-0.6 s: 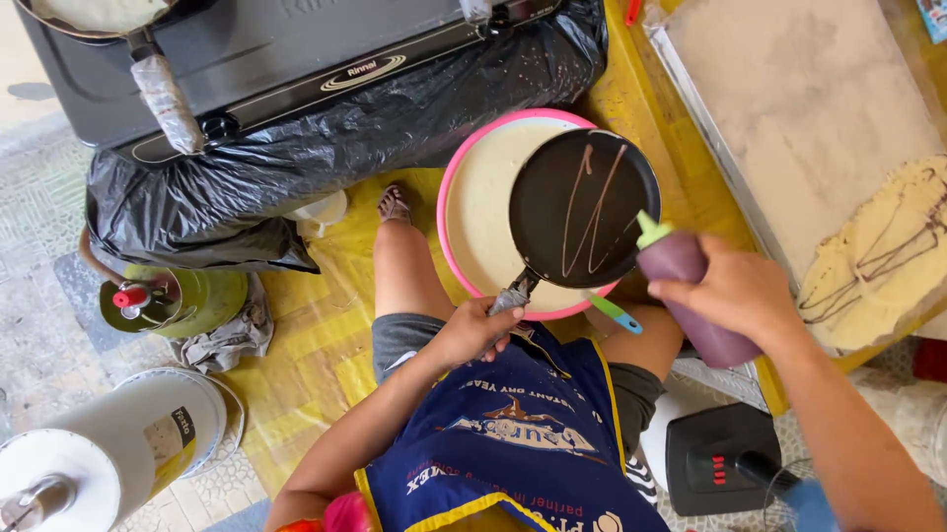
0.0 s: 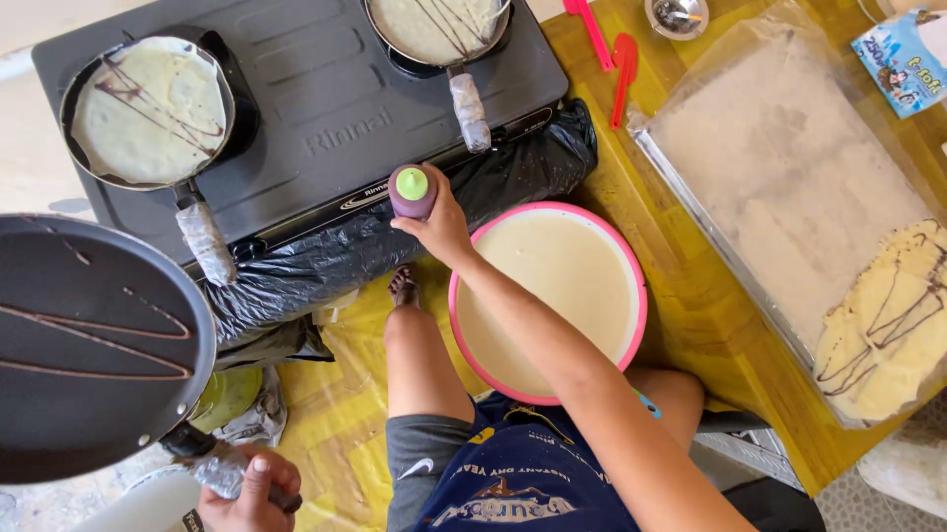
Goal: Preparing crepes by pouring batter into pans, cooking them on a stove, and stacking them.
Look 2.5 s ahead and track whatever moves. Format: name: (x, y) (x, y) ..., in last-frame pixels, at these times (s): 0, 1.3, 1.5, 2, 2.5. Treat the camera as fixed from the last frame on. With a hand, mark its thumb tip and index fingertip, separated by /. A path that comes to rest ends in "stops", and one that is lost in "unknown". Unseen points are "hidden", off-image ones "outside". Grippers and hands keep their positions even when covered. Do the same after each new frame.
black frying pan with chocolate drizzle: (86, 352) (352, 234) (373, 242) (509, 284) (537, 292)
ladle with green and blue handle: (647, 405) (647, 405) (647, 405) (610, 381) (654, 318)
left hand: (264, 450)/(265, 458) (443, 454)/(432, 452) (453, 450)/(439, 448) (491, 433)/(477, 441) (484, 376)/(453, 388)
right hand: (395, 227)/(432, 168) (831, 413)/(852, 373) (742, 418)/(755, 382) (603, 398)/(623, 380) (703, 352)/(703, 345)

